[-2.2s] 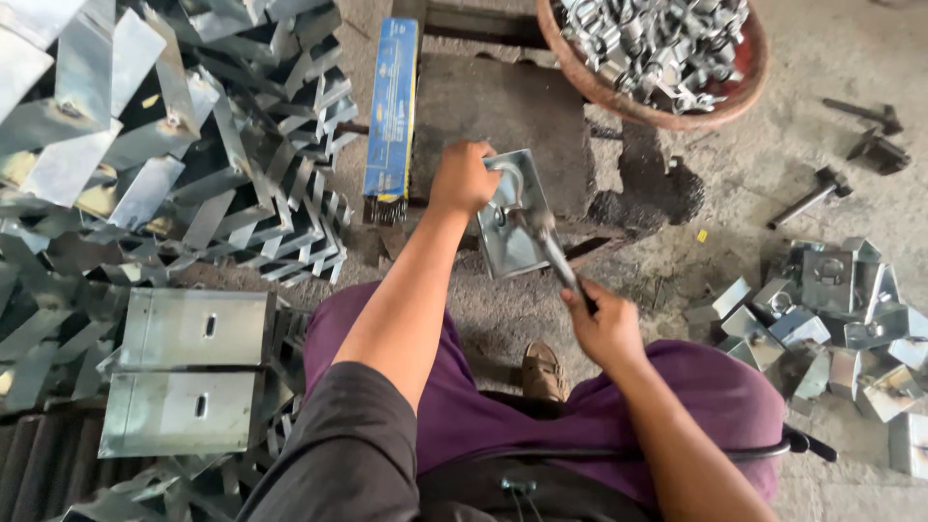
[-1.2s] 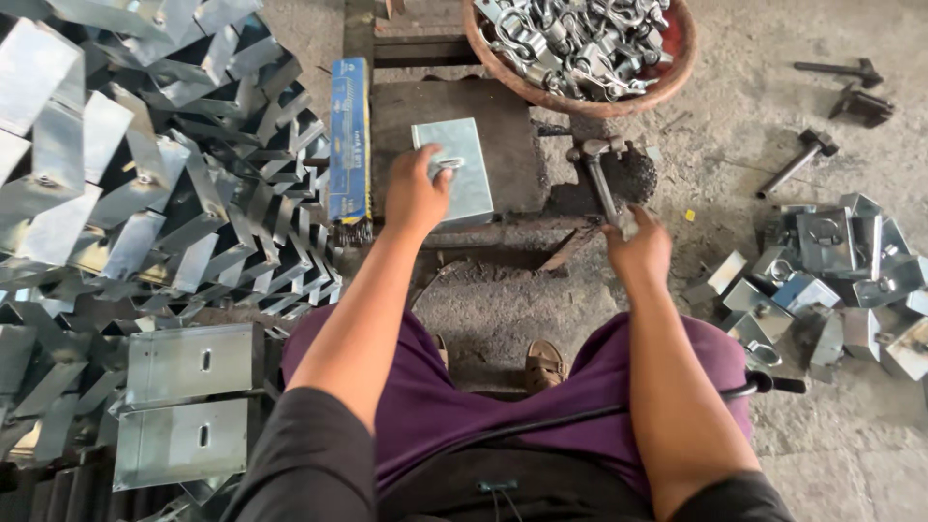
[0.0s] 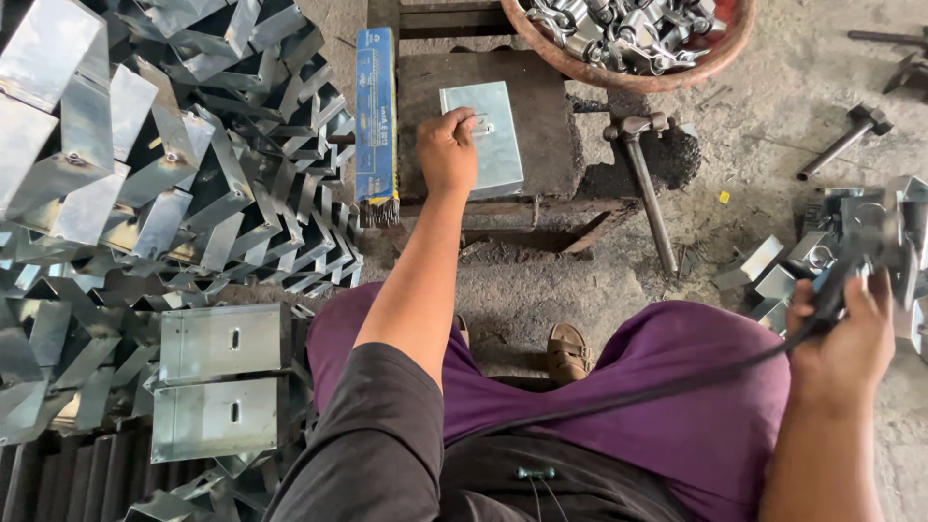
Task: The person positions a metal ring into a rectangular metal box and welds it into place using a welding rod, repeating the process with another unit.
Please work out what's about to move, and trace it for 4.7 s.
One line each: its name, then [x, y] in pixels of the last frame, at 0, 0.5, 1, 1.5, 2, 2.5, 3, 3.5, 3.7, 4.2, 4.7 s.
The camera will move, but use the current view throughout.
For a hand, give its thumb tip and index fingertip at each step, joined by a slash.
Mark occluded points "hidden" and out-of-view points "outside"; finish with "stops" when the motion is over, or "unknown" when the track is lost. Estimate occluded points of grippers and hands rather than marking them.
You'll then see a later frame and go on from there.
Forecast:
black welding electrode holder with rod and cable: [841, 283] [652, 161] [588, 184] [586, 185] [585, 179] [585, 183] [585, 183] [586, 182] [587, 185] [602, 178] [619, 169]
left hand: [469, 119]/[469, 112] [471, 122]/[467, 115] [468, 124]/[463, 116] [470, 122]/[465, 118] [465, 123]/[462, 116] [468, 118]/[465, 113] [466, 119]/[462, 115] [471, 120]/[465, 116] [473, 118]/[468, 117] [463, 123]/[460, 115] [438, 118]/[422, 107]
right hand: [852, 285]/[876, 257] [675, 181]/[669, 159] [563, 231]/[598, 186] [557, 233]/[591, 190] [560, 229]/[590, 184] [558, 230]/[587, 186] [557, 230]/[587, 188] [557, 230]/[591, 190] [554, 231]/[588, 191] [557, 228]/[586, 187] [598, 206]/[610, 169]

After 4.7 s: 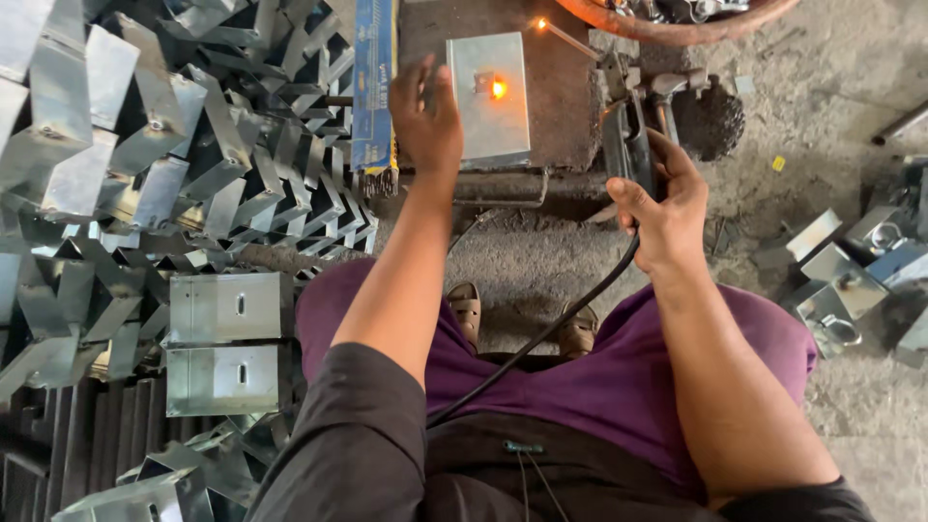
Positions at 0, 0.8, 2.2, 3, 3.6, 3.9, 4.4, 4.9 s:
rectangular metal box with slot: [489, 99] [463, 97] [503, 127] [503, 118] [503, 114] [507, 112] stops
metal ring with flat tab: [486, 84] [471, 108] [501, 117] hidden hidden hidden hidden [517, 98]
black welding electrode holder with rod and cable: [629, 138] [689, 142] [620, 172] [616, 164] [615, 162] [616, 163] [615, 161] [715, 121]
left hand: [446, 72]/[430, 60] [418, 132]/[455, 123] [441, 185]/[426, 88] [441, 172]/[425, 78] [441, 169]/[425, 78] [440, 172]/[427, 78] [442, 167]/[429, 73] [430, 132]/[404, 101]
right hand: [614, 177]/[638, 129] [672, 167]/[700, 138] [612, 213]/[636, 162] [614, 203]/[628, 156] [618, 196]/[627, 158] [617, 195]/[626, 157] [621, 194]/[627, 158] [697, 181]/[729, 118]

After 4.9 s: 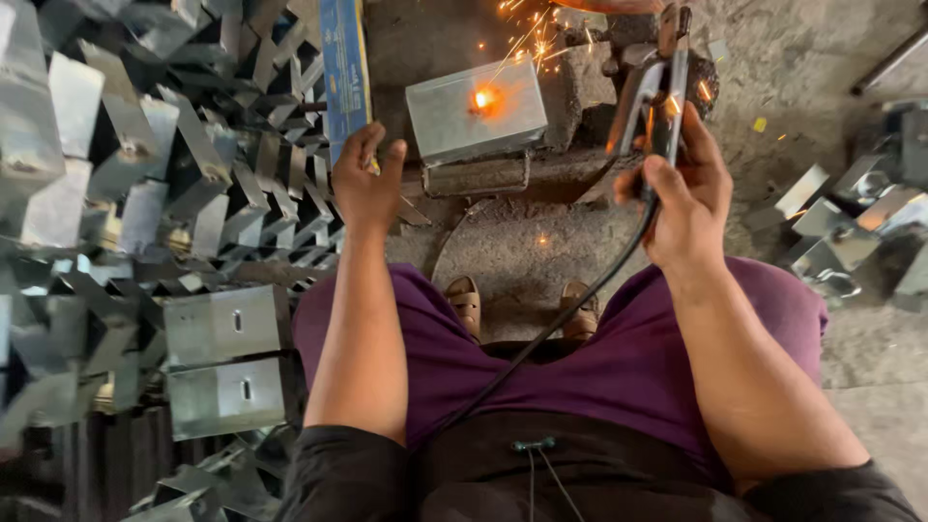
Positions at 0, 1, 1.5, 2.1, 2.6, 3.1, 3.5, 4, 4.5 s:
rectangular metal box with slot: [476, 112] [476, 112] [476, 112] [476, 112] [476, 112] [476, 112] [476, 112] [494, 112] [470, 143]
metal ring with flat tab: [480, 99] [480, 99] [480, 99] [480, 99] [480, 99] [480, 99] [480, 99] [485, 104] [502, 157]
black welding electrode holder with rod and cable: [661, 104] [431, 189] [431, 186] [436, 184] [438, 183] [450, 180] [569, 147] [868, 267] [802, 341]
left hand: [401, 140]/[374, 113] [364, 121]/[358, 112] [365, 120]/[359, 112] [363, 119]/[359, 112] [363, 118]/[359, 113] [363, 122]/[359, 115] [378, 123]/[365, 112] [453, 170]/[424, 68] [485, 163]/[540, 98]
right hand: [651, 159]/[673, 101] [473, 237]/[458, 214] [476, 233]/[464, 209] [482, 234]/[466, 209] [484, 235]/[471, 211] [493, 229]/[483, 207] [629, 183]/[654, 105] [927, 273]/[837, 253] [815, 340]/[768, 352]

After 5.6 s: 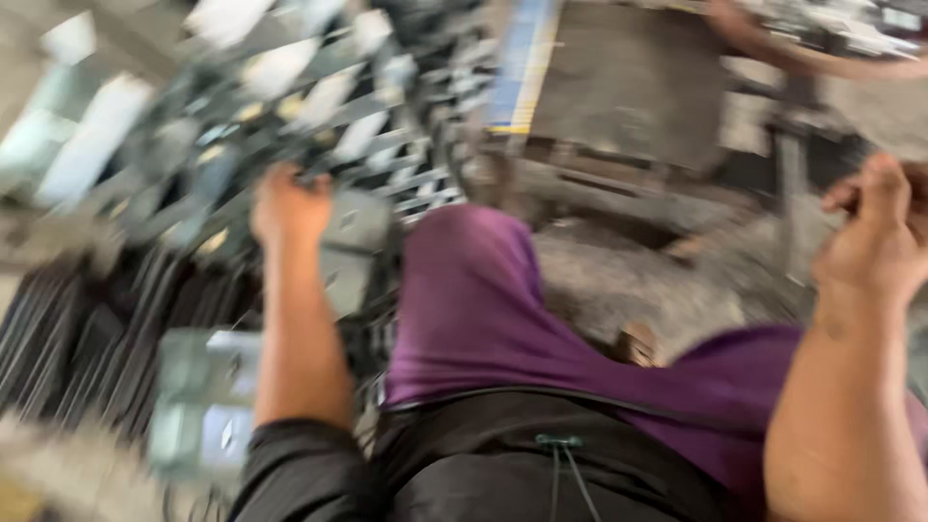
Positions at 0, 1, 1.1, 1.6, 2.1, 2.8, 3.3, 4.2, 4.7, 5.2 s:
rectangular metal box with slot: [348, 220] [366, 180] [375, 168] [641, 166] [643, 174] [688, 182] [711, 183] [704, 152] [699, 134] [690, 145]
left hand: [322, 177]/[294, 169] [348, 189]/[359, 181] [345, 182]/[358, 172] [583, 145]/[601, 150] [650, 140]/[652, 124] outside outside outside outside [829, 47]/[862, 59]
right hand: [866, 174]/[861, 189] [719, 191]/[723, 214] [719, 195]/[724, 214] [740, 186]/[737, 202] [653, 218]/[670, 208] [681, 187]/[705, 160] [690, 182]/[697, 162] [713, 183]/[703, 159] [723, 175]/[719, 156] [714, 192]/[718, 166]

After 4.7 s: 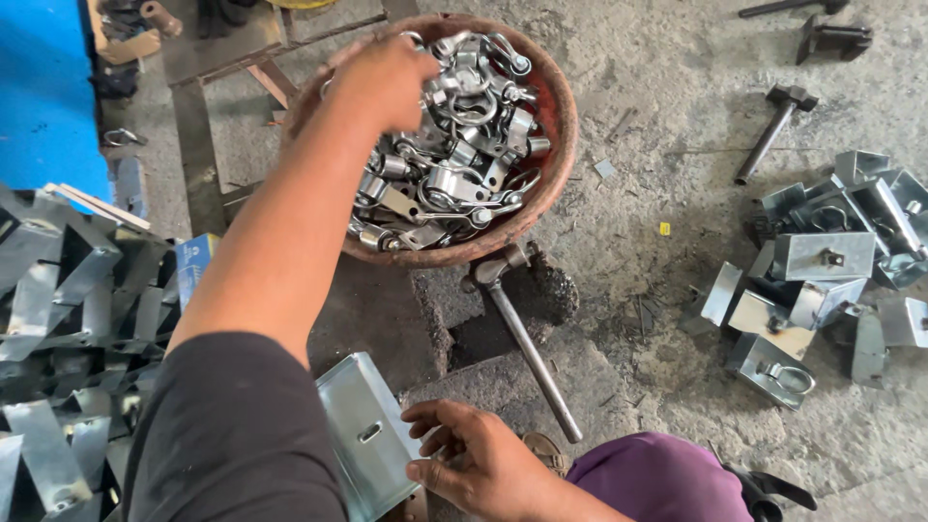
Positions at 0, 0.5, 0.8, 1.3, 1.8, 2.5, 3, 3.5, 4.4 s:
ball-peen hammer: [525, 341] [525, 341] [525, 341] [525, 341] [525, 341] [529, 280] [436, 424] [433, 475] [499, 313]
rectangular metal box with slot: [365, 435] [367, 451] [367, 454] [368, 458] [393, 515] [398, 419] [395, 428] [392, 408] [297, 385]
metal ring with flat tab: hidden hidden hidden [383, 221] [399, 459] [373, 376] [377, 389] [369, 371] [291, 368]
left hand: [401, 111]/[424, 81] [418, 210]/[454, 192] [423, 230]/[462, 186] [400, 232]/[385, 184] [381, 426]/[387, 418] [344, 349]/[345, 342] [360, 365]/[355, 355] [354, 353]/[350, 341] [354, 435]/[328, 416]
right hand: [412, 472]/[407, 418] [421, 490]/[414, 431] [422, 498]/[416, 436] [428, 458]/[426, 398] [447, 467]/[421, 449] [561, 311]/[567, 276] [508, 411]/[512, 399] [494, 454]/[509, 450] [559, 310]/[556, 276]

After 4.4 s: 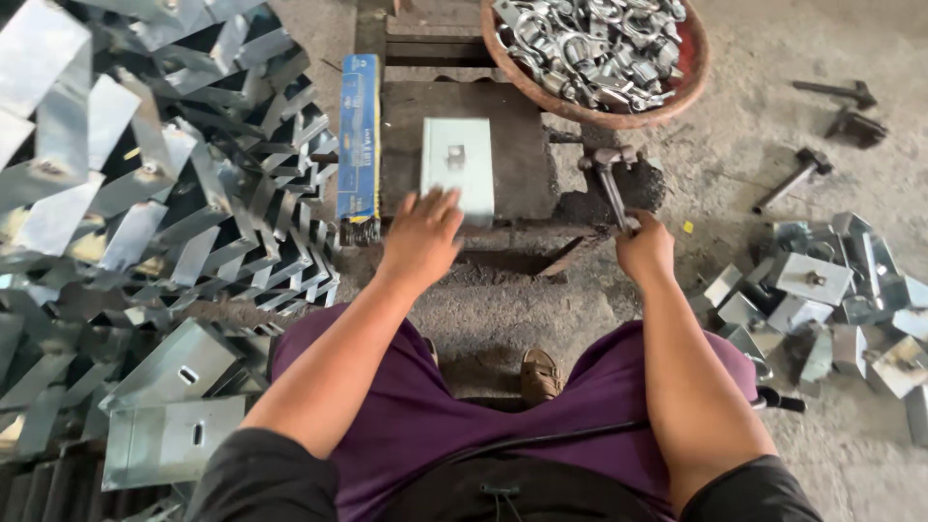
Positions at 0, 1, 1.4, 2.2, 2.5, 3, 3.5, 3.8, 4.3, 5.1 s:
ball-peen hammer: [612, 191] [634, 208] stops
black welding electrode holder with rod and cable: [780, 400] [757, 410] [749, 386] [611, 209] [569, 210] [615, 281] [584, 252] [627, 236] [567, 212] [563, 211]
left hand: [463, 235]/[458, 207] [471, 153]/[465, 143] [467, 152]/[467, 145] [455, 154]/[457, 146] stops
right hand: [622, 233]/[628, 211] [766, 390]/[761, 386] [742, 368]/[755, 348] [634, 207]/[612, 204] [547, 238]/[569, 213] [599, 315]/[617, 276] [566, 285]/[583, 253] [608, 277]/[631, 238] [549, 243]/[570, 216] [542, 245]/[567, 211]

